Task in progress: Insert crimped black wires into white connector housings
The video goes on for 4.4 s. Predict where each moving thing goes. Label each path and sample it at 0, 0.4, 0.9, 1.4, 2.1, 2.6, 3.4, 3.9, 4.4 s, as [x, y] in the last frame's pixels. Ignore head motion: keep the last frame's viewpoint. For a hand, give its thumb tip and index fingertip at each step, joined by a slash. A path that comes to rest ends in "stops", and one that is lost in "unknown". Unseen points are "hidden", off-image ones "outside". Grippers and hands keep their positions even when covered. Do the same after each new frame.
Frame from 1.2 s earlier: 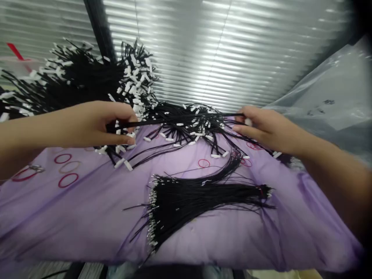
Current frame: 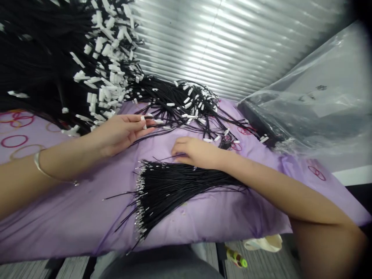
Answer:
white connector housing with black wires: [144, 122] [144, 128] [141, 146] [142, 147] [145, 150] [145, 151] [144, 143] [140, 141] [145, 150]
crimped black wire: [177, 156] [172, 142] [157, 139] [163, 139] [159, 146] [158, 146] [161, 139] hidden hidden
crimped black wire: hidden hidden hidden hidden hidden hidden hidden [159, 159] [158, 146]
left hand: [148, 123]/[150, 123] [148, 130]/[150, 127] [146, 147]/[151, 145] [147, 148]/[151, 146] [149, 152]/[152, 150] [149, 152]/[150, 150] [147, 145]/[150, 143] [146, 140]/[145, 140] [150, 150]/[152, 149]
right hand: [175, 159]/[175, 157] [173, 145]/[165, 144] [152, 143]/[152, 147] [162, 140]/[160, 141] [158, 146]/[160, 148] [159, 145]/[161, 148] [161, 142]/[162, 144] [160, 159]/[163, 161] [160, 148]/[160, 152]

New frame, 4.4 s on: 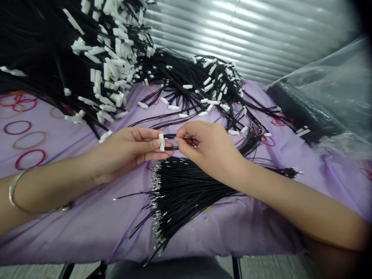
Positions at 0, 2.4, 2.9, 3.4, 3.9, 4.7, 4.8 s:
crimped black wire: hidden hidden [212, 183] [184, 143] [181, 143] stops
right hand: [180, 141]/[179, 145] [206, 187]/[214, 195] [219, 185]/[217, 190] [186, 145]/[182, 150] [184, 145]/[181, 150] [186, 144]/[184, 153] [185, 144]/[184, 154]

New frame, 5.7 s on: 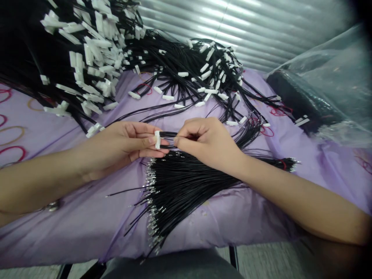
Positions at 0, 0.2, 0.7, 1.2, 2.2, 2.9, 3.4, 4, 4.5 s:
white connector housing with black wires: [158, 139] [157, 140] [154, 130] [152, 127] [153, 131] [156, 134] [157, 135] stops
crimped black wire: [176, 139] [174, 138] [189, 127] hidden hidden hidden hidden hidden hidden
crimped black wire: hidden hidden hidden [202, 150] [174, 133] [174, 129] [172, 131] [167, 134] [166, 134]
left hand: [163, 139]/[165, 137] [164, 139]/[167, 137] [158, 132]/[160, 129] [156, 128]/[153, 125] [158, 132]/[159, 129] [162, 135]/[164, 132] [162, 137]/[167, 134] [162, 140]/[166, 138] [162, 142]/[165, 139]
right hand: [178, 140]/[180, 150] [175, 140]/[177, 150] [194, 129]/[194, 140] [203, 150]/[203, 153] [175, 136]/[176, 142] [176, 129]/[177, 134] [173, 132]/[172, 134] [170, 135]/[169, 138] [168, 134]/[168, 137]

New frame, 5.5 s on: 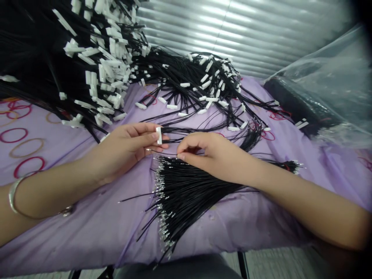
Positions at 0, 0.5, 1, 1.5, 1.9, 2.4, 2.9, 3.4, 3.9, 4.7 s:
white connector housing with black wires: [159, 135] [160, 140] [161, 142] [161, 143] [162, 144] [160, 136] [159, 137] [159, 137] [163, 142] [162, 144]
crimped black wire: [178, 155] [185, 134] [182, 138] [181, 138] [177, 140] hidden hidden hidden hidden hidden
crimped black wire: hidden hidden hidden hidden hidden hidden hidden [195, 161] [180, 145] [179, 141]
left hand: [166, 134]/[166, 133] [165, 141]/[167, 137] [164, 144]/[167, 139] [162, 145]/[166, 140] [163, 147]/[168, 143] [161, 139]/[161, 134] [162, 137]/[162, 133] [162, 136]/[164, 132] [165, 143]/[168, 138] [163, 147]/[168, 140]
right hand: [182, 155]/[179, 161] [187, 135]/[182, 136] [189, 138]/[184, 146] [187, 141]/[183, 145] [183, 143]/[178, 143] [184, 154]/[185, 157] [188, 152]/[186, 154] [197, 159]/[199, 163] [181, 147]/[180, 150] [185, 143]/[183, 151]

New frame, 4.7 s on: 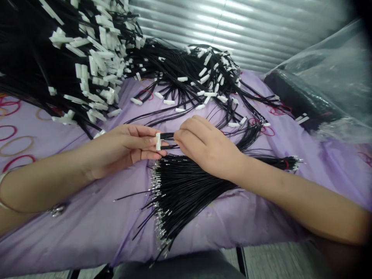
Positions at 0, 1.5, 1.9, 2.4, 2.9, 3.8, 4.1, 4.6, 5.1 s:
crimped black wire: hidden [191, 161] [176, 143] [172, 143] [172, 143] [168, 147] stops
left hand: [159, 144]/[164, 137] [157, 138]/[160, 132] [163, 144]/[167, 140] [166, 145]/[172, 144] [163, 146]/[172, 144] [164, 148]/[170, 144] [164, 146]/[169, 144] [163, 148]/[174, 145] [164, 148]/[174, 146]
right hand: [181, 140]/[180, 148] [195, 159]/[198, 165] [178, 146]/[178, 149] [176, 145]/[174, 148] [176, 146]/[177, 153] [172, 148]/[170, 150] [170, 145]/[166, 143] [169, 147]/[166, 144] [166, 148]/[168, 147]

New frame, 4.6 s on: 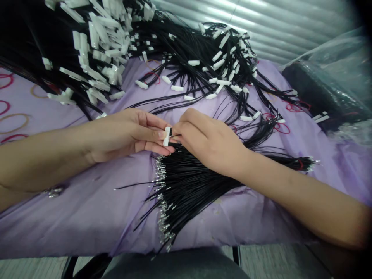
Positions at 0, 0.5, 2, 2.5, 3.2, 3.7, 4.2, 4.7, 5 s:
white connector housing with black wires: [167, 136] [166, 136] [166, 139] [166, 140] [161, 114] [165, 128] [166, 131] [167, 134] [168, 135]
crimped black wire: hidden hidden hidden hidden [177, 149] [183, 143] [185, 142] [181, 139] [180, 138]
left hand: [170, 136]/[182, 134] [171, 137]/[182, 135] [172, 139]/[176, 138] [172, 140]/[176, 140] [167, 113]/[170, 110] [172, 128]/[176, 124] [170, 130]/[173, 127] [173, 135]/[179, 133] [175, 136]/[178, 133]
right hand: [177, 135]/[173, 133] [174, 137]/[175, 135] [180, 142]/[179, 141] [175, 143]/[177, 146] [180, 153]/[179, 152] [187, 145]/[184, 150] [185, 146]/[184, 147] [184, 141]/[182, 145] [184, 139]/[181, 145]

